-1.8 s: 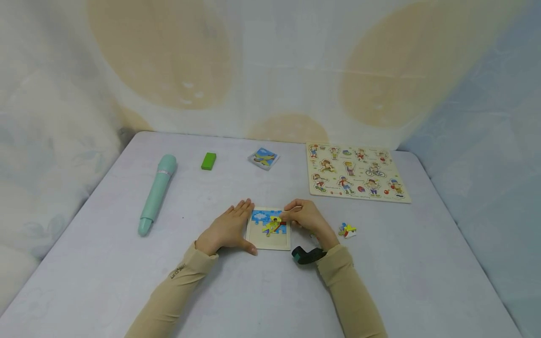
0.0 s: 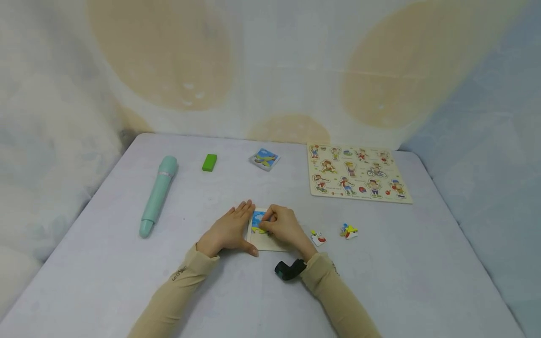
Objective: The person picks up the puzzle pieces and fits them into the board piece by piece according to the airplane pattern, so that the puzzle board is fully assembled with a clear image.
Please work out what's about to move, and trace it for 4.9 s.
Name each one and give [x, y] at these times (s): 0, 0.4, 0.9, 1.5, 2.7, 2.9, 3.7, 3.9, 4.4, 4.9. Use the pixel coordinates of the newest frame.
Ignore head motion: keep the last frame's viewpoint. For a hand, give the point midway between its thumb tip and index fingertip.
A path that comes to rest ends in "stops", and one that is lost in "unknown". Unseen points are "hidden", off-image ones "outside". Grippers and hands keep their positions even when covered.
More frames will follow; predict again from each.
white and red jigsaw piece: [318, 238] [318, 238] [318, 238] [317, 238] [298, 225] [291, 224] [266, 236] [261, 238] stops
right hand: [263, 223] [287, 219] [313, 224] [319, 236] [301, 223] [295, 221] [269, 233] [264, 236] [259, 239] [268, 233]

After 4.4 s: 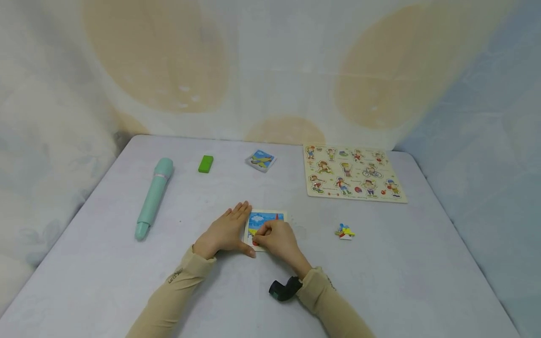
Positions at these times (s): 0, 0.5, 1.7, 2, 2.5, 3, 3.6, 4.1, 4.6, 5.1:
yellow, red and blue jigsaw piece: [345, 232] [345, 232] [345, 232] [345, 231] [344, 231] [342, 231] [327, 225] [303, 223] [280, 231] [272, 232]
right hand: [256, 240] [265, 234] [348, 227] [348, 233] [346, 233] [340, 232] [329, 229] [311, 231] [290, 237] [283, 234]

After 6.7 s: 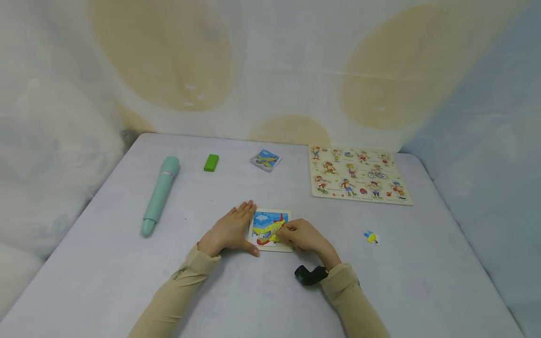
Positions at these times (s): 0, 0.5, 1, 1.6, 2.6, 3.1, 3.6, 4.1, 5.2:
white, yellow and blue jigsaw piece: [372, 238] [372, 238] [372, 238] [372, 238] [375, 235] [370, 229] [335, 224] [302, 230] hidden
right hand: [284, 238] [323, 223] [362, 218] [379, 228] [374, 234] [373, 224] [338, 220] [306, 228] unknown

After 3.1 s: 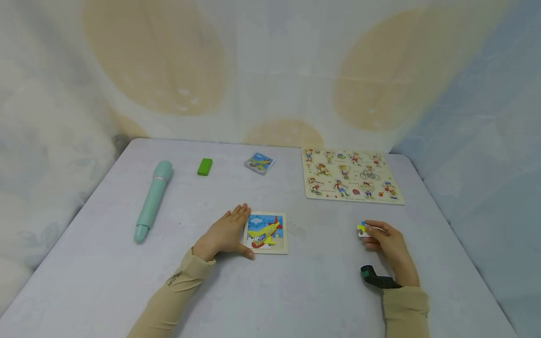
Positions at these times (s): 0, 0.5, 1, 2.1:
white, yellow and blue jigsaw piece: [363, 229] [329, 224] [296, 232] hidden
right hand: [366, 224] [332, 221] [300, 230] unknown

